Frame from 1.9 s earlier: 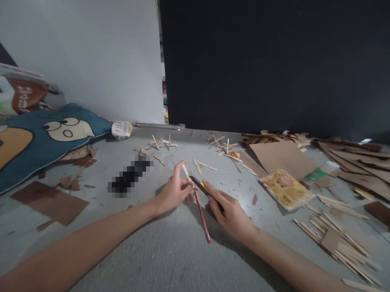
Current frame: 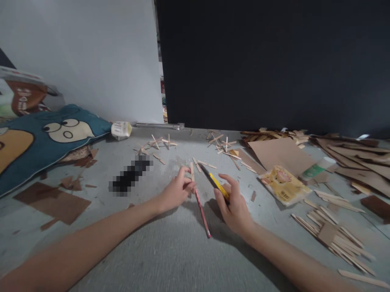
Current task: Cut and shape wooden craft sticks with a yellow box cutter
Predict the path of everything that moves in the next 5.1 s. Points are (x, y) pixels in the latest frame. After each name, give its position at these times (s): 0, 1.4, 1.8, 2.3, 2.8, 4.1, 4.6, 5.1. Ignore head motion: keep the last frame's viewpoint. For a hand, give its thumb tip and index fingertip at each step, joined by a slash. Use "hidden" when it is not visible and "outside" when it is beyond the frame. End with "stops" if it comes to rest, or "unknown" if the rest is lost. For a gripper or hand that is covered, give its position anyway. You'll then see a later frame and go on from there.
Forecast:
yellow and black box cutter: (216, 183) (230, 173) (230, 173) (230, 173) (234, 175) (210, 166) stops
wooden craft stick: (193, 174) (205, 188) (205, 188) (205, 188) (204, 193) stops
red patterned pencil: (202, 211) (177, 210) stops
left hand: (196, 183)/(195, 176) (186, 191)/(200, 183) (189, 185)/(197, 187) (196, 191)/(203, 192) (198, 196)/(210, 186) (204, 203)/(201, 185) stops
right hand: (216, 190)/(216, 177) (228, 178)/(232, 174) (228, 177)/(233, 174) (229, 176)/(234, 175) (234, 173)/(234, 174) (202, 155)/(214, 163) stops

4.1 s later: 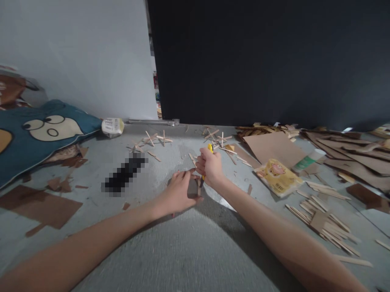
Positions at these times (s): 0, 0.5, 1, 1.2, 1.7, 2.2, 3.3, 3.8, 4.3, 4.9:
yellow and black box cutter: (207, 162) (207, 164) (207, 164) (207, 164) (207, 164) (208, 164) (205, 165) (206, 165) (207, 163) (219, 138)
wooden craft stick: (199, 188) (200, 188) (200, 188) (200, 188) (200, 188) (200, 188) (200, 189) (203, 195) (200, 190) (191, 162)
left hand: (201, 199)/(198, 181) (202, 199)/(198, 181) (202, 200)/(198, 181) (202, 199)/(199, 180) (202, 200)/(199, 181) (203, 200)/(199, 181) (201, 199)/(201, 175) (184, 177)/(186, 163) (181, 177)/(188, 169) (185, 175)/(191, 167)
right hand: (199, 151)/(210, 158) (199, 152)/(211, 159) (200, 152)/(211, 161) (201, 152)/(211, 160) (200, 151)/(211, 160) (201, 152)/(211, 160) (197, 155)/(208, 163) (198, 154)/(210, 160) (197, 153)/(211, 162) (221, 130)/(218, 133)

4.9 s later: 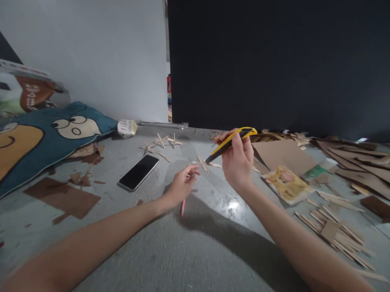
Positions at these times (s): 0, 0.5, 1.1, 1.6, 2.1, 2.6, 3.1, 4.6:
yellow and black box cutter: (232, 142) (232, 163) (222, 185) (216, 190) (215, 194) (215, 193) stops
wooden craft stick: (203, 164) (201, 159) (195, 173) (196, 173) (198, 175) (199, 176) (199, 176) (195, 173)
left hand: (194, 176)/(200, 168) (190, 175)/(196, 167) (201, 180)/(200, 167) (201, 180)/(201, 168) (201, 181)/(203, 172) (201, 183)/(205, 174) (202, 186)/(204, 177) (201, 181)/(203, 173)
right hand: (234, 134)/(230, 137) (228, 163)/(238, 162) (225, 190)/(220, 182) (219, 195)/(211, 180) (216, 201)/(208, 180) (217, 200)/(207, 180) (216, 201)/(205, 181) (216, 198)/(204, 180)

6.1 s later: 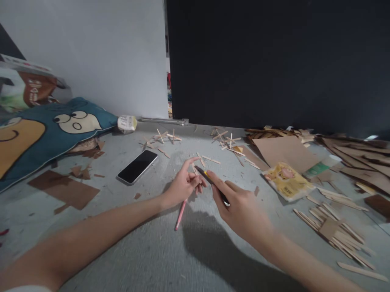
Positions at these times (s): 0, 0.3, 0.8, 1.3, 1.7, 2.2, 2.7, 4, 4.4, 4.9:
yellow and black box cutter: (213, 185) (213, 186) (212, 186) (210, 188) (210, 189) (215, 189) (213, 189) (212, 187) (206, 188) (246, 175)
wooden craft stick: (195, 171) (195, 171) (194, 170) (193, 169) (195, 171) (197, 171) (198, 172) (198, 170) (197, 167) (204, 173)
left hand: (206, 176)/(201, 159) (206, 176)/(199, 159) (206, 176)/(199, 160) (205, 177)/(197, 161) (202, 179)/(201, 172) (202, 180)/(203, 174) (202, 180)/(204, 174) (201, 177)/(204, 170) (200, 176)/(202, 172) (200, 176)/(198, 179)
right hand: (216, 188)/(207, 172) (216, 190)/(207, 175) (214, 190)/(206, 174) (213, 194)/(205, 176) (213, 196)/(205, 179) (218, 190)/(205, 178) (217, 191)/(206, 180) (216, 191)/(206, 178) (209, 201)/(205, 175) (245, 186)/(240, 170)

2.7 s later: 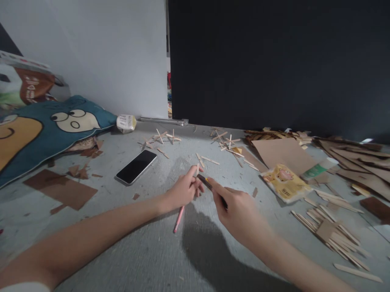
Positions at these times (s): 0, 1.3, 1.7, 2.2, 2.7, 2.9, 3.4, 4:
yellow and black box cutter: (213, 190) (211, 188) (205, 189) (245, 177) (256, 185) (256, 186) (241, 204) (242, 207)
wooden craft stick: (197, 173) (198, 171) (196, 167) (203, 174) (210, 200) (212, 200) (208, 196) (210, 197)
left hand: (202, 181)/(203, 175) (200, 178)/(203, 171) (199, 177)/(201, 173) (199, 177)/(197, 180) (207, 191)/(207, 201) (206, 189)/(210, 201) (212, 221)/(216, 206) (209, 222)/(217, 206)
right hand: (217, 193)/(205, 181) (215, 192)/(206, 180) (208, 202)/(204, 176) (244, 188)/(240, 171) (252, 185)/(249, 181) (252, 185)/(247, 182) (240, 200)/(234, 200) (242, 205)/(236, 204)

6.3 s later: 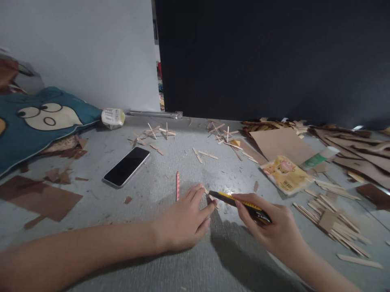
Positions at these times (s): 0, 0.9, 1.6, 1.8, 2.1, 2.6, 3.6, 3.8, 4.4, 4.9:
yellow and black box cutter: (241, 206) (225, 187) (231, 183) (233, 182) (234, 182) (238, 181) (239, 179) (233, 184) (239, 179) (217, 183)
wooden craft stick: (208, 194) (205, 189) (209, 196) (211, 196) (211, 196) (209, 192) (211, 187) (210, 189) (204, 169) (193, 162)
left hand: (209, 220)/(217, 203) (203, 212)/(212, 200) (199, 210)/(214, 200) (192, 198)/(209, 196) (188, 197)/(206, 190) (186, 187)/(198, 174) (183, 187)/(193, 175) (182, 187)/(191, 175) (212, 178)/(207, 166) (203, 168)/(195, 161)
right hand: (238, 205)/(232, 203) (220, 180)/(214, 186) unknown

